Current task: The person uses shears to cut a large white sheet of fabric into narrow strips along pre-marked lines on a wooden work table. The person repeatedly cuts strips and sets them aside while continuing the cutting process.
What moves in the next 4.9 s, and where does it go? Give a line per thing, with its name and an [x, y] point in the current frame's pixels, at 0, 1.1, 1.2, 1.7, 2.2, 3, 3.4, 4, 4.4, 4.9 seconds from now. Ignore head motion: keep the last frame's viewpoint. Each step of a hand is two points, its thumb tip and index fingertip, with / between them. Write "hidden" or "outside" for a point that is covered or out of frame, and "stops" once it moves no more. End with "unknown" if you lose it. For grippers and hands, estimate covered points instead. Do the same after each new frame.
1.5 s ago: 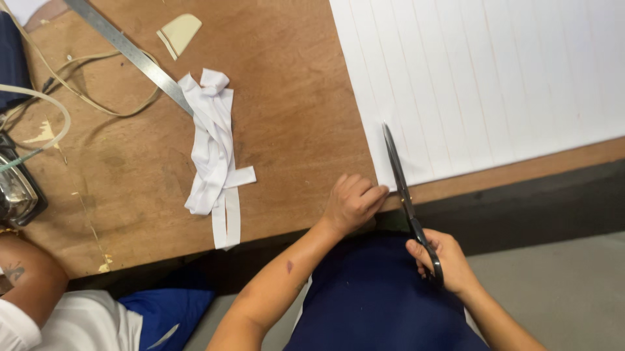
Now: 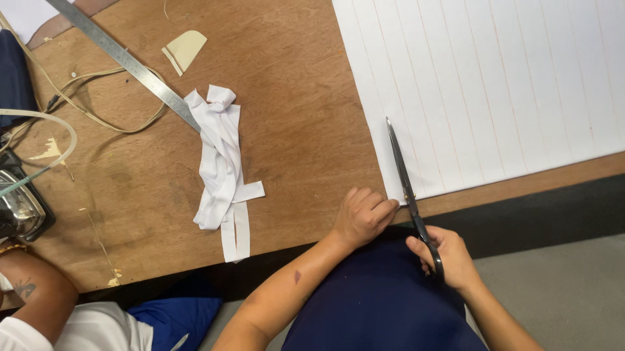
black-handled fabric shears: [412, 202] [405, 183] [405, 182] [403, 176] [397, 170] [395, 170] [392, 160] [389, 149] stops
left hand: [396, 206]/[394, 204] [395, 206]/[392, 203] [396, 207]/[392, 202] [375, 148]/[359, 99] stops
right hand: [407, 237]/[419, 251] [399, 218]/[414, 234] [399, 217]/[414, 234] [400, 208]/[411, 225] [393, 203]/[403, 219] [391, 206]/[402, 223] [388, 190]/[396, 209] [383, 183]/[397, 203] stops

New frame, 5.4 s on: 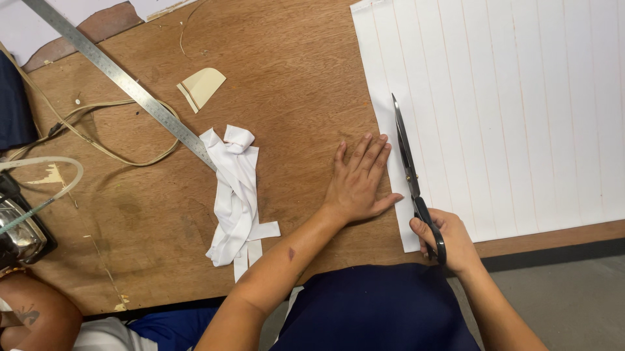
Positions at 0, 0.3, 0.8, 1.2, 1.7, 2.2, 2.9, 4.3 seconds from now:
black-handled fabric shears: [413, 181] [410, 174] [408, 173] [407, 171] [408, 168] [403, 154] [402, 151] [400, 131]
left hand: [401, 198]/[385, 146] [401, 198]/[385, 145] [401, 197]/[384, 145] [401, 195]/[385, 144] [383, 123]/[371, 80] [376, 98]/[367, 59] stops
right hand: [410, 219]/[418, 236] [407, 211]/[415, 228] [402, 209]/[408, 225] [400, 208]/[408, 224] [405, 206]/[414, 224] [396, 189]/[406, 209] [391, 190]/[411, 211] [388, 168]/[403, 191]

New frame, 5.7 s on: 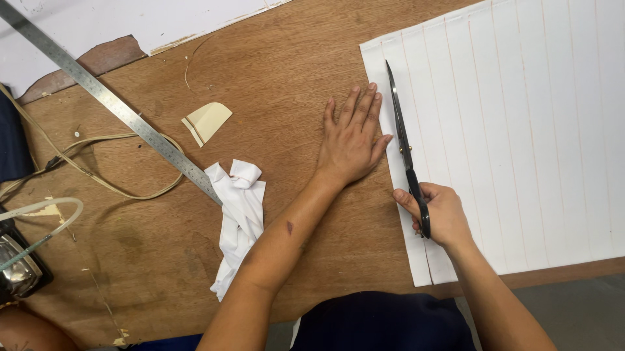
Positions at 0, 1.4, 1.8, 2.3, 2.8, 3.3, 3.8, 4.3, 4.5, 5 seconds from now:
black-handled fabric shears: [406, 150] [404, 129] [403, 127] [405, 127] [404, 121] [437, 150] [586, 240] [614, 244] [587, 232] [549, 233]
narrow white fabric strip: [395, 166] [395, 166] [395, 166] [395, 166] [395, 166] [395, 166] [396, 163] [388, 255] outside outside
left hand: [390, 137]/[377, 96] [391, 137]/[378, 96] [390, 136]/[377, 95] [391, 136]/[377, 95] [391, 137]/[378, 96] [387, 131]/[374, 91] [360, 50]/[352, 33] [269, 203]/[267, 197] outside [152, 292]/[134, 285]
right hand: [392, 191]/[410, 213] [394, 165]/[406, 187] [390, 167]/[407, 187] [398, 162]/[409, 184] [393, 160]/[408, 179] [434, 204]/[438, 216] [556, 268]/[538, 278] [597, 258]/[572, 265] [598, 226]/[575, 237] [528, 273]/[522, 278]

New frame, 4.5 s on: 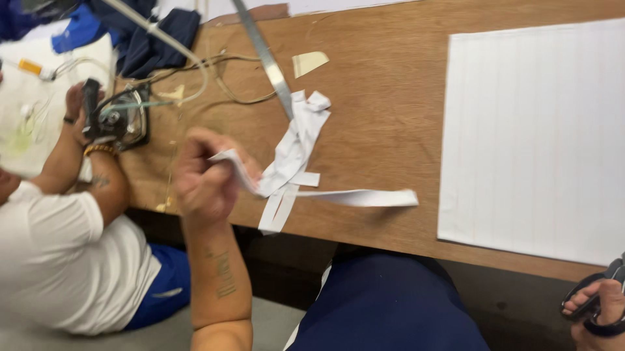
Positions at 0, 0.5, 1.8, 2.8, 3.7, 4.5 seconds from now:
black-handled fabric shears: [603, 291] [562, 247] [456, 314] [448, 311] stops
narrow white fabric strip: [312, 195] [243, 182] [290, 159] stops
left hand: [229, 158]/[225, 150] [245, 120]/[240, 107] [446, 243]/[453, 232] [447, 245]/[452, 236] stops
right hand: [615, 284]/[590, 297] [535, 283]/[527, 295] outside [428, 349]/outside stops

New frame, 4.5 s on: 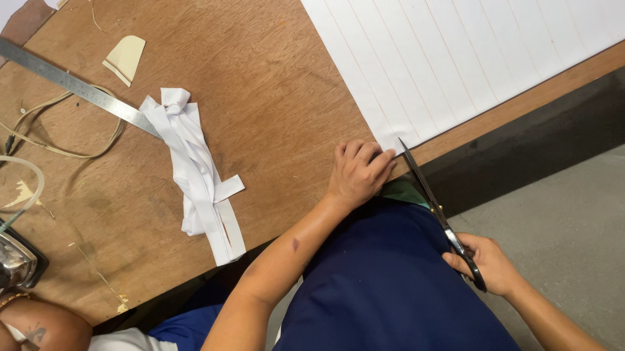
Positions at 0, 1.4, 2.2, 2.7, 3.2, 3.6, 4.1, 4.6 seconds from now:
black-handled fabric shears: [438, 212] [428, 199] [419, 181] [419, 182] [419, 182] [411, 166] [407, 163] [406, 162]
right hand: [440, 254]/[454, 261] [427, 239]/[447, 252] [421, 222]/[433, 233] [419, 222]/[437, 235] [420, 224]/[437, 235] [416, 206]/[429, 218] [409, 202]/[421, 214] [407, 203]/[424, 217]

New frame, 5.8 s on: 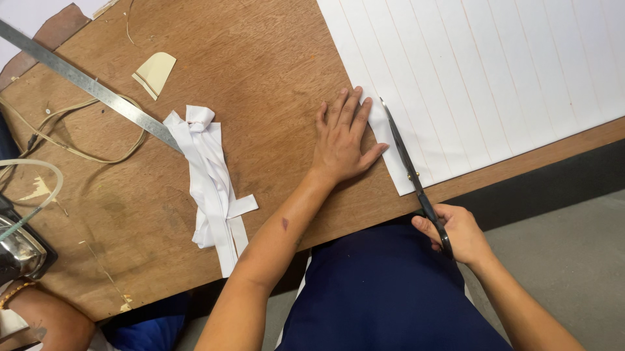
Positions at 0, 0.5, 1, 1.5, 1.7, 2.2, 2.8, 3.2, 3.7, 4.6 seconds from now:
black-handled fabric shears: [414, 178] [414, 177] [414, 172] [406, 156] [406, 156] [405, 154] [396, 137] [396, 134] [396, 133] [389, 119]
left hand: [386, 147]/[367, 101] [385, 147]/[367, 100] [385, 145]/[363, 96] [385, 144]/[361, 95] [385, 144]/[361, 95] [385, 143]/[361, 95] [385, 142]/[361, 90] [384, 141]/[361, 94] [384, 142]/[361, 95] [358, 73]/[336, 25]
right hand: [412, 218]/[425, 231] [410, 218]/[427, 234] [416, 210]/[430, 227] [407, 194]/[417, 208] [405, 196]/[416, 210] [403, 196]/[419, 213] [397, 175]/[408, 192] [393, 172]/[409, 190] [390, 174]/[412, 191] [387, 155]/[402, 175]

